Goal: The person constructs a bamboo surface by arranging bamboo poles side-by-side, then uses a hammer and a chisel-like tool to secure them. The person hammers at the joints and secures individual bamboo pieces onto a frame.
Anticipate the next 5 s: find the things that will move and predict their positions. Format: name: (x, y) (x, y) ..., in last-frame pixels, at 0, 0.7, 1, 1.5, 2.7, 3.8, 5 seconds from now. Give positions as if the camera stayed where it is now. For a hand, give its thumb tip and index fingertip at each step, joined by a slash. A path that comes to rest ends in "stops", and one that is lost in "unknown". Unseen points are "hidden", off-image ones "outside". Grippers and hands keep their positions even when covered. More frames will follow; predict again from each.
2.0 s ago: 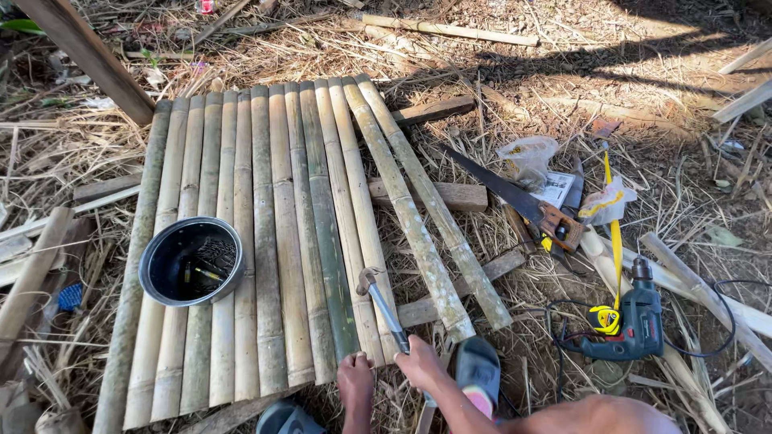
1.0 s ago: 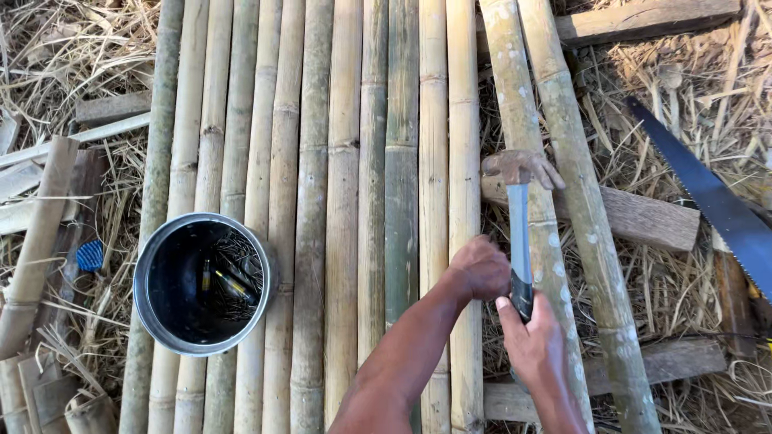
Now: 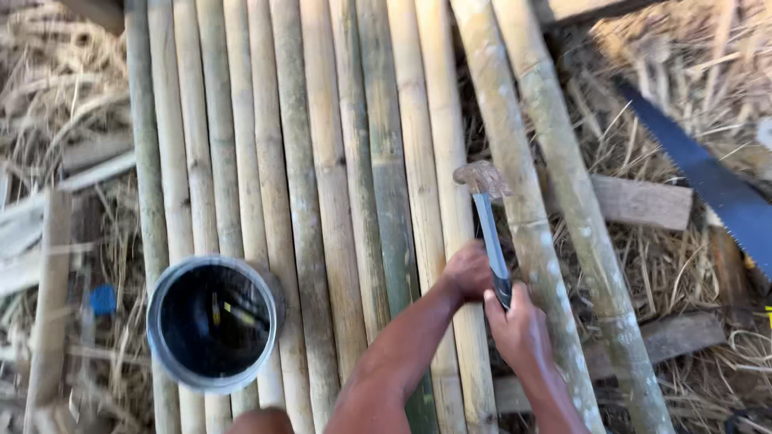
claw hammer with grey-blue handle: (490, 235) (481, 227) (500, 239) (484, 222) (519, 346) (532, 347) (509, 340)
left hand: (509, 288)/(503, 285) (500, 281)/(493, 283) (499, 279)/(484, 284) (498, 276)/(484, 279) (488, 385)/(485, 337) outside/(527, 416) (273, 228)/(275, 228)
right hand: (493, 305)/(511, 309) (491, 293)/(508, 297) (501, 293)/(515, 294) (509, 283)/(527, 269) (516, 391)/(528, 383) (525, 405)/(539, 390) (509, 408)/(517, 408)

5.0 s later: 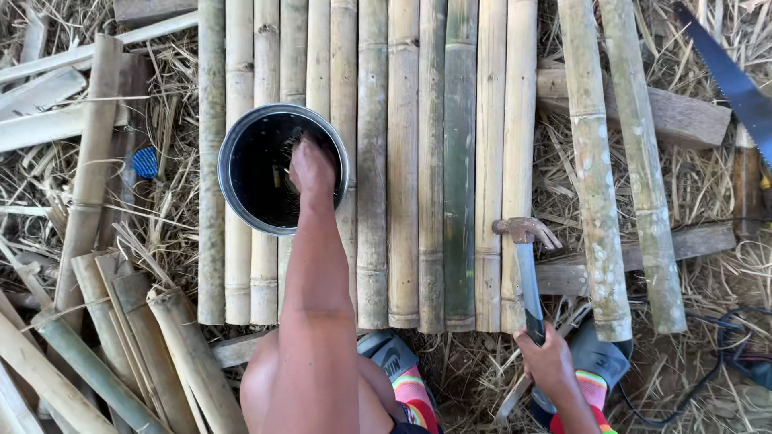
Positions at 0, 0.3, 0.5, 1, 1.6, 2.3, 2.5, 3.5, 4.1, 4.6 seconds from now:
claw hammer with grey-blue handle: (527, 277) (526, 288) (540, 295) (593, 337) (581, 349) (553, 332) (550, 329) (539, 329) (559, 343) (564, 340)
left hand: (317, 139)/(317, 140) (342, 168)/(335, 167) (357, 162)/(357, 163) (467, 262)/(464, 253) (524, 292)/(519, 285) (527, 282)/(524, 277) (531, 286)/(528, 281) (515, 320)/(474, 272) (515, 337)/(463, 271) (508, 322)/(464, 264)
right hand: (518, 335)/(524, 336) (511, 341)/(519, 340) (519, 350)/(526, 349) (556, 387)/(561, 396) (554, 404)/(559, 409) (535, 385)/(540, 387) (527, 379)/(530, 380) (526, 387)/(533, 384) (553, 396)/(558, 398) (560, 395)/(568, 403)

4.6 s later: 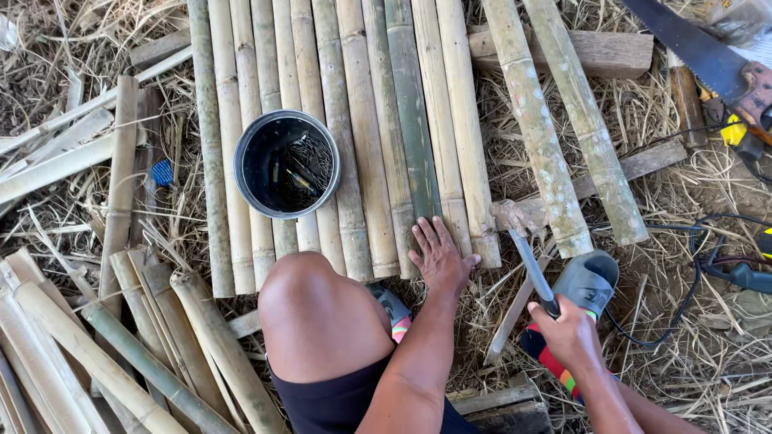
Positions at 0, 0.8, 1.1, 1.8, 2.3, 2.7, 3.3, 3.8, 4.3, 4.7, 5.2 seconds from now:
claw hammer with grey-blue handle: (531, 263) (523, 247) (534, 248) (535, 257) (526, 249) (516, 255) (537, 250) (507, 255) (519, 254) (563, 258) hidden
left hand: (480, 259)/(431, 216) (480, 261)/(429, 218) (483, 264)/(432, 217) (481, 261)/(431, 210) (477, 258)/(429, 208) (471, 258)/(427, 208) (471, 265)/(427, 215) (459, 278)/(401, 237) (458, 289)/(407, 242) (489, 273)/(475, 241) (592, 273)/(599, 251)
right hand: (532, 310)/(547, 319) (539, 291)/(557, 295) (549, 292)/(566, 295) (568, 289)/(577, 282) (552, 280)/(561, 277) (552, 286)/(560, 283) (554, 284)/(565, 284) (513, 290)/(523, 293) (516, 308)/(527, 319) (545, 323)/(554, 336) (593, 344)/(593, 348)

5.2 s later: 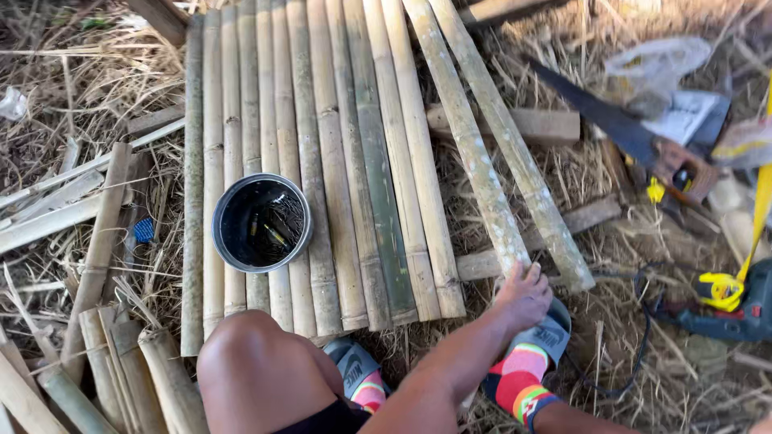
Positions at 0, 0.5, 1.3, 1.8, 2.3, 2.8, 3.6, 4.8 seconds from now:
claw hammer with grey-blue handle: hidden hidden (632, 134) (473, 100) (509, 35) (505, 48) (464, 92) (490, 305)
bamboo slat with white spots: (467, 135) (454, 143) (445, 136) (444, 131) (444, 134) (438, 134) (436, 134) (446, 156)
left hand: (543, 307)/(548, 287) (504, 318)/(512, 300) (520, 279)/(506, 273) (523, 265)/(516, 235) (521, 269)/(513, 242) (515, 266)/(503, 234) (512, 268)/(500, 232) (375, 203)/(368, 193)
right hand: (554, 379)/(555, 384) (471, 394)/(474, 406) (609, 219)/(616, 226) (473, 136)/(484, 138) (491, 95)/(501, 102) (497, 104)/(507, 112) (477, 136)/(487, 141) (485, 341)/(497, 347)

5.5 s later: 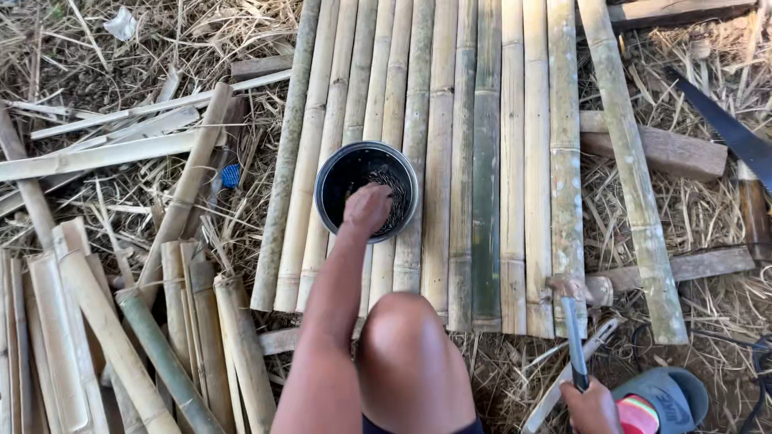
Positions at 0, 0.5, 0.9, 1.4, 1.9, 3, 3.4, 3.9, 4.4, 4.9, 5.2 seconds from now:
claw hammer with grey-blue handle: (573, 334) (576, 353) (597, 367) (593, 359) (589, 359) (607, 349) (608, 337) (626, 341) (626, 324) (637, 346) outside
left hand: (389, 199)/(389, 196) (387, 187)/(386, 188) (503, 222)/(502, 220) (557, 289)/(553, 288) (559, 294)/(556, 291) (569, 328)/(540, 257) (570, 319)/(529, 254) (570, 325)/(534, 255) (566, 324)/(532, 254) (564, 327)/(533, 258) (663, 377)/(634, 356)
right hand: (562, 383)/(571, 391) (553, 411)/(559, 420) (586, 432)/(594, 428) (575, 426)/(581, 427) (576, 424)/(582, 424) (597, 413)/(601, 416) (626, 385)/(635, 392) (658, 394)/(671, 397) (652, 369)/(661, 366) (659, 405)/(671, 408) (713, 431)/outside

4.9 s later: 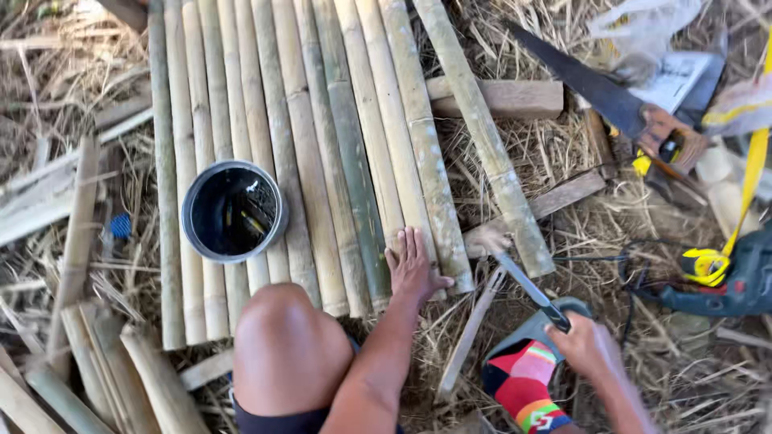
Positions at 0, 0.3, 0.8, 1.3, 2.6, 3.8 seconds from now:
claw hammer with grey-blue handle: (525, 282) (626, 284) (642, 267) (640, 258) (590, 183) (600, 134)
mottled greenish bamboo slat: (475, 118) (475, 118) (484, 116) (475, 119) (466, 115) (459, 103)
left hand: (454, 283)/(415, 227) (542, 303)/(523, 292) (546, 278)/(549, 289) (545, 277)/(547, 286) (540, 279)/(541, 293) (548, 271)/(546, 290)
right hand: (548, 329)/(563, 329) (587, 339)/(597, 355) (604, 328)/(609, 341) (604, 317)/(613, 330) (571, 258)/(581, 273) (601, 197)/(627, 199)

